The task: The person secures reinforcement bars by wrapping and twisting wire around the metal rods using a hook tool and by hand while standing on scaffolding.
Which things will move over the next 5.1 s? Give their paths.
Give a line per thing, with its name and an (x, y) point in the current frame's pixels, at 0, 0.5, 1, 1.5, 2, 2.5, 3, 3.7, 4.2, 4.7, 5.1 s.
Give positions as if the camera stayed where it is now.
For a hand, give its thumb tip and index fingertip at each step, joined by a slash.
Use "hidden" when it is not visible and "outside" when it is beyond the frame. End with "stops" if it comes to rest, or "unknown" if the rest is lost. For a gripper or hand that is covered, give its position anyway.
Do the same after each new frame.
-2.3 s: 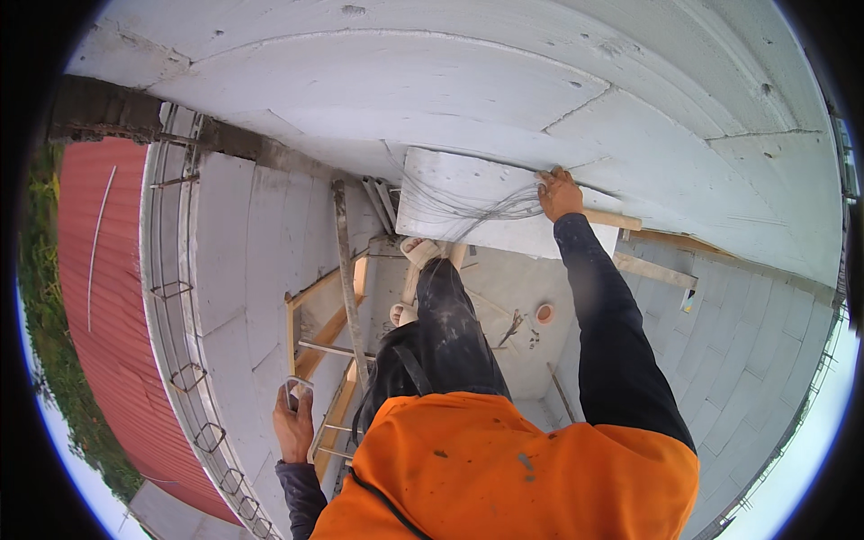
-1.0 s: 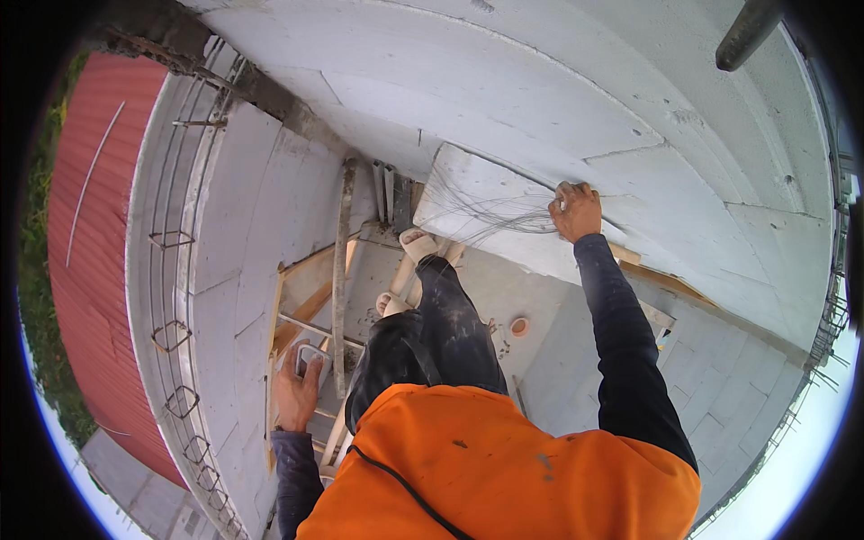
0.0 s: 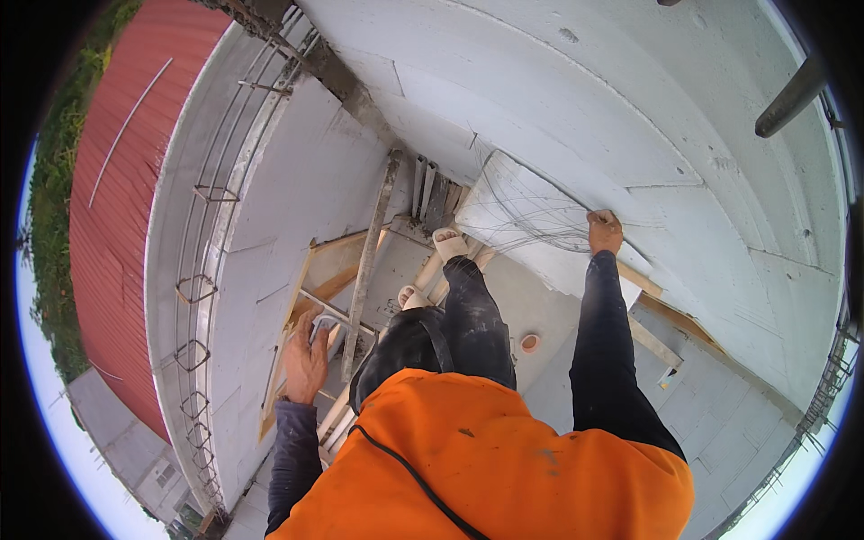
bent metal hook tool: (319, 323) (435, 228) (551, 220) (537, 194) (510, 188) stops
thin tie wire strand: (560, 225) (667, 207) (707, 401) (684, 409) (512, 341) (333, 408) (313, 401) (281, 389) (262, 378) (269, 390) (261, 387)
left hand: (322, 328)/(317, 313) (421, 243)/(413, 228) (541, 215)/(544, 206) (548, 209)/(558, 200) (524, 391)/(542, 294) (309, 430)/(307, 412) (303, 423)/(306, 410) (277, 403)/(276, 389) (253, 398)/(258, 386) (264, 410)/(264, 396) (257, 405)/(267, 394)
right hand: (590, 215)/(592, 216) (698, 266)/(691, 267) (712, 436)/(706, 436) (727, 443)/(717, 445) (525, 359)/(525, 360) (364, 410)/(377, 387) (322, 397)/(336, 375) (282, 393)/(295, 371) (283, 365)/(293, 354) (271, 379)/(284, 373) (262, 382)/(271, 371)

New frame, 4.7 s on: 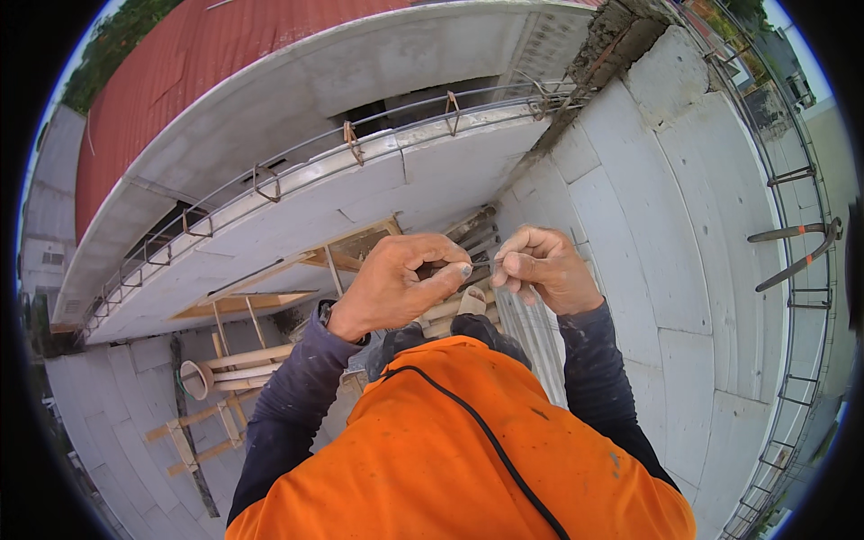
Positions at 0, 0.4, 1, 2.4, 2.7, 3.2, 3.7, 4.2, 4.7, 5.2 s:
thin tie wire strand: (482, 263) (476, 256) (469, 251) (442, 317) (445, 318) (437, 320) (433, 323) (428, 323) (430, 345) (411, 336)
left hand: (461, 273)/(463, 264) (461, 264)/(465, 265) (454, 253)/(459, 264) (434, 319)/(442, 320) (434, 324)/(440, 325) (428, 322)/(434, 325) (424, 323)/(431, 326) (412, 322)/(410, 328) (385, 342)/(386, 339) (320, 345)/(323, 348)
right hand: (507, 256)/(501, 262) (498, 252)/(486, 253) (486, 255)/(479, 242) (445, 332)/(453, 312) (448, 320)/(454, 319) (441, 329)/(455, 325) (440, 337)/(452, 323) (443, 331)/(452, 322) (460, 349)/(465, 345) (529, 325)/(528, 325)

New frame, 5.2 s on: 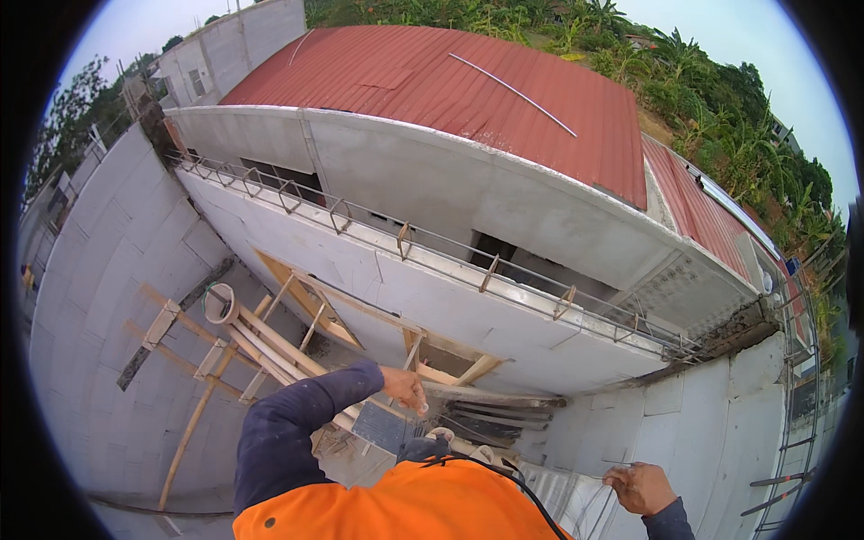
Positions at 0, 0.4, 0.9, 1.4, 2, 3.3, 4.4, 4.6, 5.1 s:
thin tie wire strand: (520, 452) (543, 443) (528, 496) (571, 500) (574, 473) (563, 444) (552, 450) (556, 453) (552, 462)
left hand: (423, 410)/(419, 412) (417, 372)/(410, 379) (451, 364)/(446, 364) (447, 358)/(460, 363) (419, 385)/(434, 388) (503, 440)/(504, 436) (515, 465)/(515, 452) (549, 461)/(547, 452) (546, 465)/(542, 461)
right hand: (611, 483)/(606, 483) (631, 474)/(622, 483) outside (630, 538)/outside (667, 486)/(667, 493) (617, 441)/(612, 446) (580, 452)/(579, 452) (565, 454)/(565, 454) (559, 460)/(556, 468)

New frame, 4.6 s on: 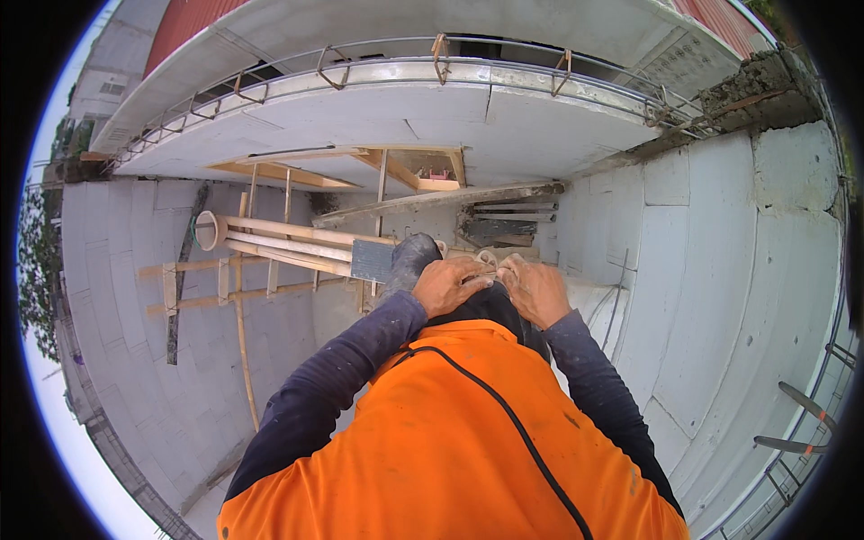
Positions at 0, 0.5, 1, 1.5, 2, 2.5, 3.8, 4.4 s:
thin tie wire strand: (495, 271) (489, 284) (505, 296) (502, 272) (475, 274) (482, 279) (471, 249) (417, 248)
left hand: (484, 284)/(485, 269) (478, 290)/(479, 283) (485, 299)/(496, 289) (468, 282)/(480, 269) (470, 290)/(475, 259) (476, 289)/(475, 278) (442, 268)/(441, 262) (336, 300)/(337, 291)
right hand: (505, 272)/(510, 270) (497, 282)/(499, 292) (510, 298)/(514, 314) (524, 284)/(532, 283) (489, 277)/(491, 272) (488, 283)/(494, 286) (502, 260)/(503, 255) (524, 194)/(523, 190)

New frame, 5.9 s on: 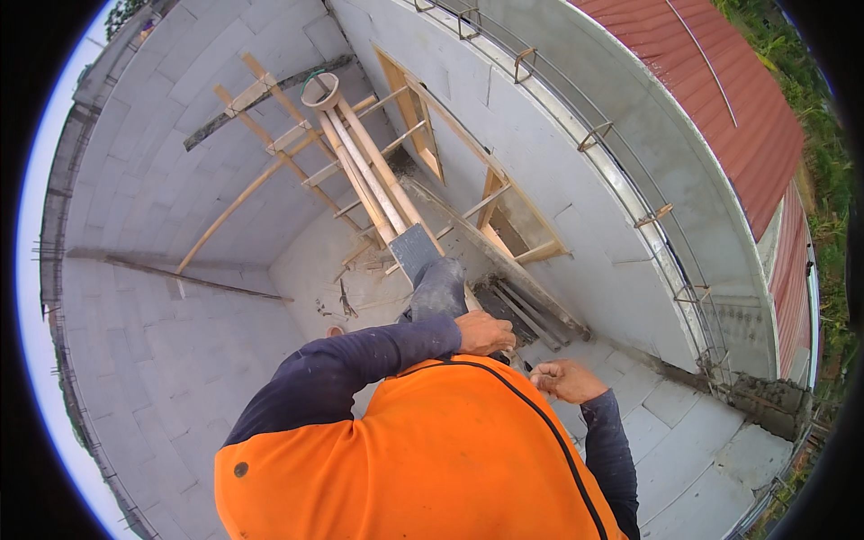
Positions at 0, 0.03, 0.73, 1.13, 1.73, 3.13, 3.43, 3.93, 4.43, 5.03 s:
thin tie wire strand: (522, 362) (524, 357) (558, 336) (563, 332) (582, 310) (546, 319) (494, 354) (512, 368) (509, 380) (555, 360)
left hand: (505, 348)/(506, 343) (508, 346)/(508, 341) (522, 333)/(526, 330) (531, 327)/(536, 323) (543, 296)/(554, 295) (519, 303)/(527, 293) (487, 327)/(486, 321) (487, 334)/(485, 330) (483, 347)/(480, 342) (492, 335)/(492, 329)
right hand: (536, 373)/(536, 379) (542, 365)/(540, 372) (577, 349)/(579, 345) (589, 346)/(586, 344) (607, 322)/(607, 321) (564, 350)/(568, 345) (520, 371)/(514, 370) (550, 388)/(544, 387) (543, 407)/(536, 407) (592, 384)/(587, 384)

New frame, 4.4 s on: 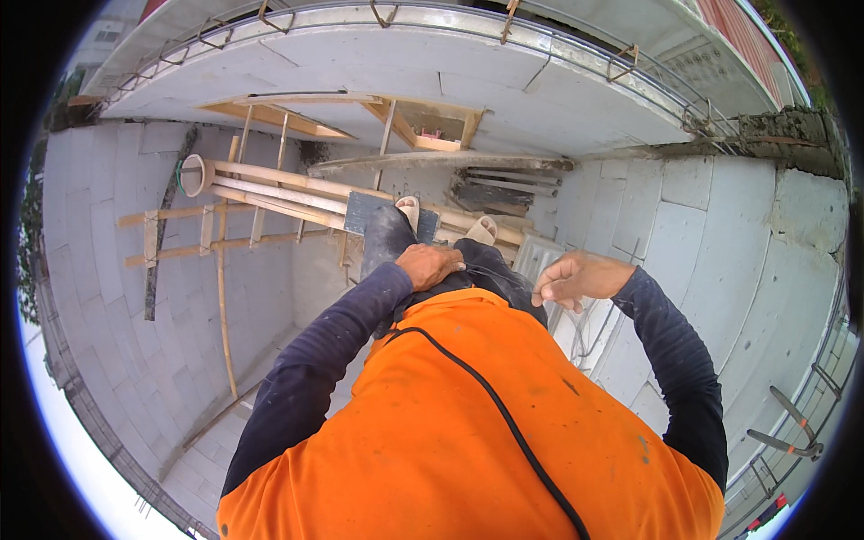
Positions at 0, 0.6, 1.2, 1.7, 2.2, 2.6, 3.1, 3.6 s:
thin tie wire strand: (502, 279) (532, 227) (531, 221) (550, 199) (623, 98) (542, 171) (510, 151) (481, 139)
left hand: (458, 266)/(456, 262) (459, 248)/(456, 241) (461, 225)/(456, 223) (480, 213)/(479, 206) (543, 105)/(537, 100) (439, 127)/(446, 118) (380, 154)/(385, 144) (320, 148)/(319, 135)
right hand: (548, 286)/(545, 288) (582, 227)/(579, 229) (581, 230)/(583, 231) (618, 182)/(617, 185) (729, 110)/(727, 108) (622, 228)/(613, 236) (623, 209)/(606, 223) (642, 268)/(619, 264)

